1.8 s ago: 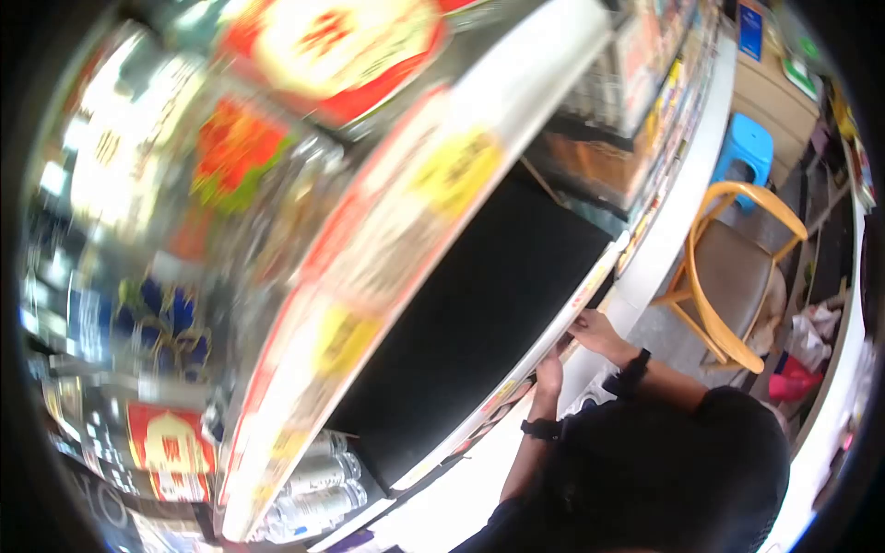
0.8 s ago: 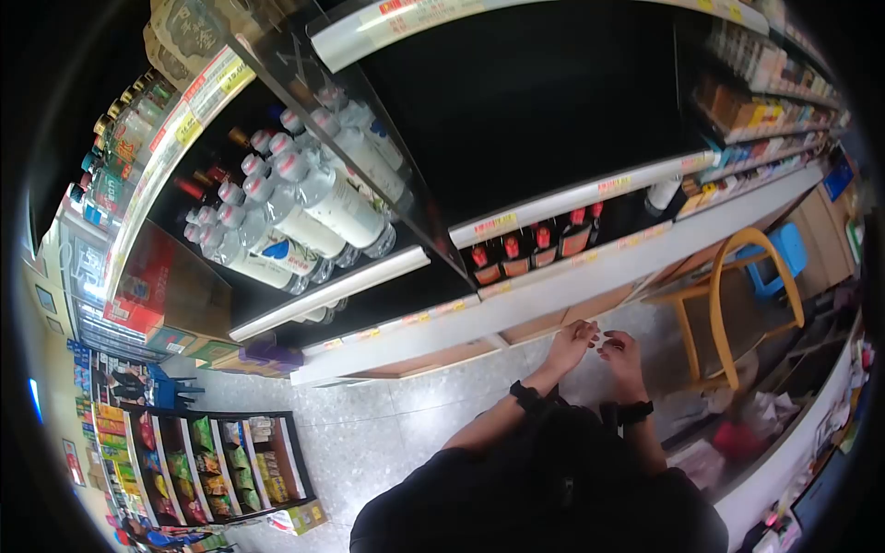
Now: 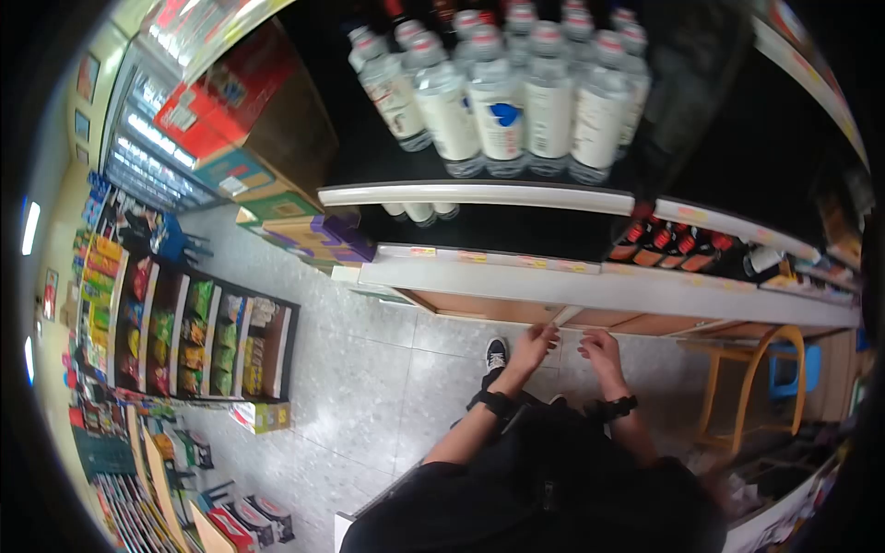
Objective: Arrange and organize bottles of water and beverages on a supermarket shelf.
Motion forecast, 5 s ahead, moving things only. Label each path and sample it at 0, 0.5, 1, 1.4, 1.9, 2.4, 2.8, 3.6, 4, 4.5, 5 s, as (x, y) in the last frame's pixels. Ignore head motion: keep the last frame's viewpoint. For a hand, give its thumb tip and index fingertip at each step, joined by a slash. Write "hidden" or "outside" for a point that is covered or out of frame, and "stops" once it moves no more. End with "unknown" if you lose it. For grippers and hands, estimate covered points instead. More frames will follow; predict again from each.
clear water bottle with white picture label: (447, 210) hidden hidden hidden (530, 259) (650, 376) (682, 385) (772, 295) (781, 275) hidden hidden
left hand: (543, 322)/(547, 330) (452, 274)/(464, 282) (438, 250)/(451, 256) (428, 230)/(445, 236) (469, 253)/(498, 265) (582, 337)/(583, 351) (642, 338)/(634, 352) (739, 273)/(736, 280) (744, 257)/(746, 265) (764, 249)/(760, 251) (763, 248)/(758, 253)
right hand: (578, 338)/(578, 329) (463, 216)/(470, 205) (459, 215)/(469, 210) (484, 222)/(490, 215) (538, 275)/(563, 256) (641, 388)/(661, 376) (683, 392)/(698, 388) (760, 304)/(776, 299) (771, 274)/(784, 270) (770, 262)/(774, 258) (758, 275)/(765, 271)

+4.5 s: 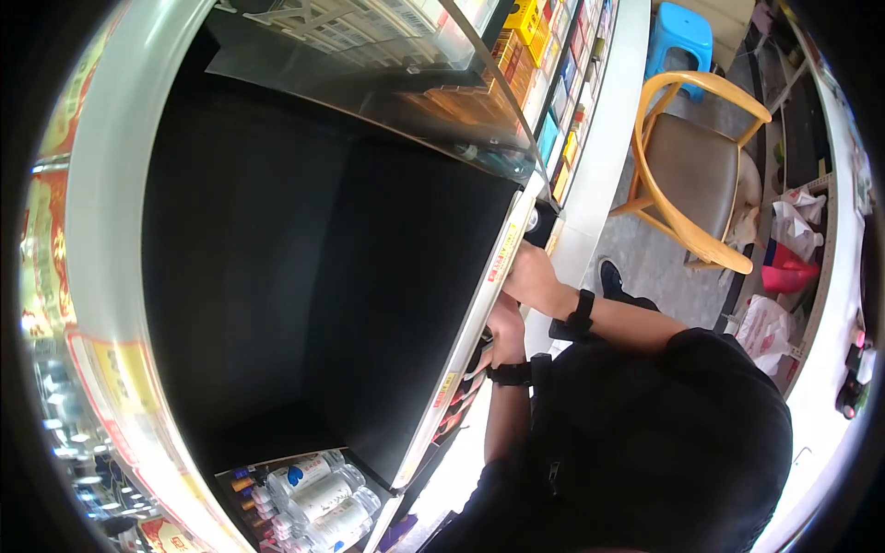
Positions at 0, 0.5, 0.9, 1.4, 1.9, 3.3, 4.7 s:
clear water bottle with white picture label: (392, 492) (392, 492) (392, 492) (392, 492) (392, 492) (392, 492) (506, 495)
left hand: (472, 281)/(482, 257) (473, 275)/(487, 250) (491, 289)/(496, 278) (507, 396)/(515, 388) (512, 434)/(517, 424) (423, 516)/(431, 509) (479, 483)/(491, 475)
right hand: (494, 273)/(495, 248) (511, 288)/(516, 239) (512, 283)/(516, 243) (527, 368)/(527, 351) (542, 421)/(544, 404) (388, 514)/(380, 503) (505, 514)/(506, 496)

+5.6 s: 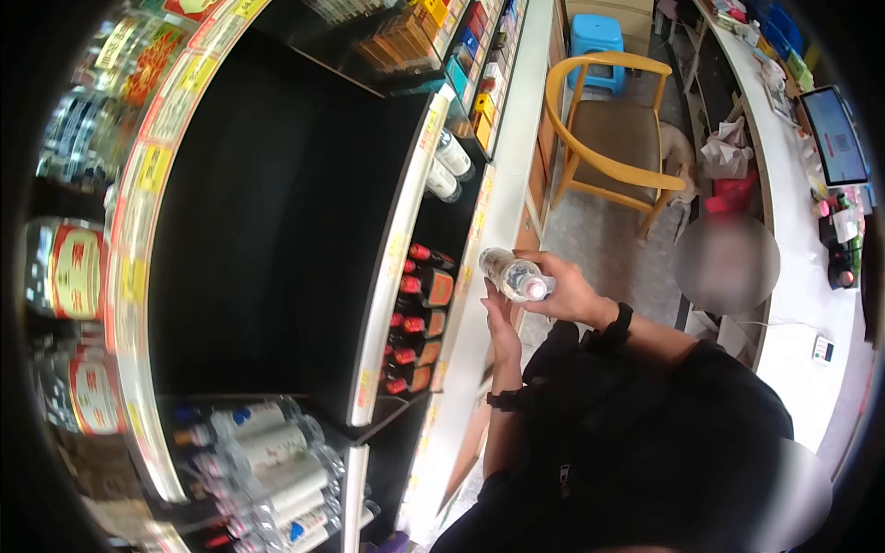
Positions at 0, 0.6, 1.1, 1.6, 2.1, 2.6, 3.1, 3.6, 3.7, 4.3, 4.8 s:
clear water bottle with white picture label: (513, 274) (462, 182) (459, 171) stops
right hand: (525, 301)/(524, 256) (463, 199)/(462, 163) (459, 179)/(453, 149) (450, 179)/(456, 159) (505, 227)/(509, 215) (561, 281)/(565, 283) (571, 355)/(572, 352) (488, 439)/(486, 432) (460, 462)/(454, 453) (374, 479)/(367, 472) (366, 487)/(362, 480)

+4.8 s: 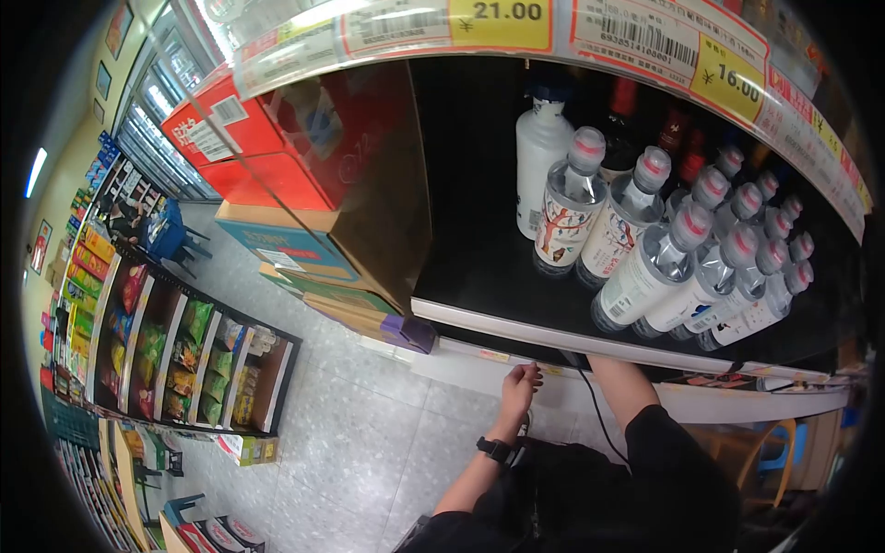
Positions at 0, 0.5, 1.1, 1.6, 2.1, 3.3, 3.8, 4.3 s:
clear water bottle with blue and white label: hidden hidden (668, 456) (719, 482) (765, 432) hidden hidden hidden
left hand: (533, 361)/(539, 368) (533, 352)/(533, 350) (610, 420)/(607, 420) (682, 451)/(675, 454) (743, 407)/(730, 407) (754, 370)/(748, 369) (748, 373)/(742, 369) (748, 369)/(742, 364)
right hand: (547, 314)/(551, 306) (584, 351)/(592, 342) (657, 471)/(683, 454) (715, 488)/(731, 478) (757, 438)/(770, 434) (784, 353)/(781, 350) (769, 354)/(767, 355) (771, 362)/(768, 359)

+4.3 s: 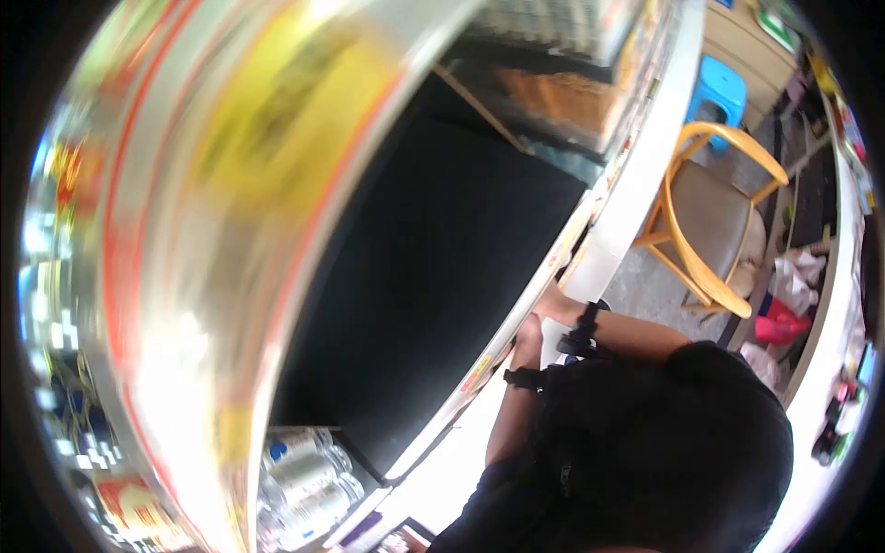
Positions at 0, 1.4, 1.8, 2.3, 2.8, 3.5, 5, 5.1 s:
clear water bottle with white label: hidden hidden hidden hidden hidden hidden (594, 442) (576, 419)
left hand: (525, 290)/(522, 282) (540, 475)/(548, 471) (477, 499)/(488, 493) (387, 507)/(395, 502) (377, 504)/(383, 499) (378, 499)/(385, 493) (533, 409)/(551, 397) (525, 391)/(549, 372)
right hand: (517, 281)/(515, 276) (566, 471)/(567, 462) (494, 489)/(496, 482) (368, 494)/(363, 479) (361, 472)/(360, 462) (370, 470)/(370, 463) (565, 453)/(590, 425) (560, 435)/(587, 404)

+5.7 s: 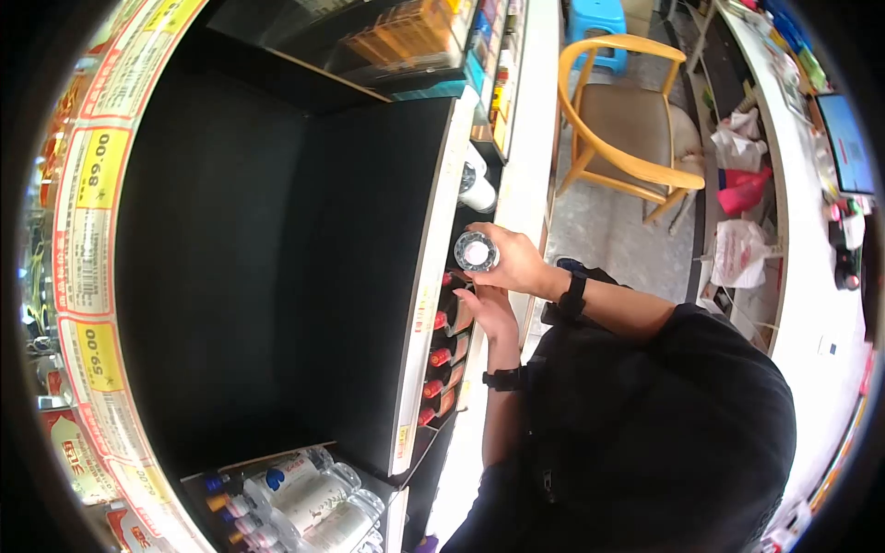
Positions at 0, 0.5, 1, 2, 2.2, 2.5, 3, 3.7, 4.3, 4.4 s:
left hand: (450, 290)/(472, 258) (437, 277)/(459, 248) (440, 274)/(464, 252) (469, 298)/(484, 285) (485, 310)/(499, 302) (511, 321)/(525, 316) (568, 373)/(571, 367) (515, 487)/(521, 476) (440, 537)/(447, 528) (437, 538)/(443, 529)
right hand: (473, 270)/(470, 227) (450, 259)/(446, 227) (450, 244)/(449, 231) (443, 241)/(440, 238) (477, 261)/(477, 253) (516, 289)/(516, 281) (576, 353)/(574, 347) (515, 478)/(514, 469) (395, 551)/(392, 539) (394, 546)/(391, 536)

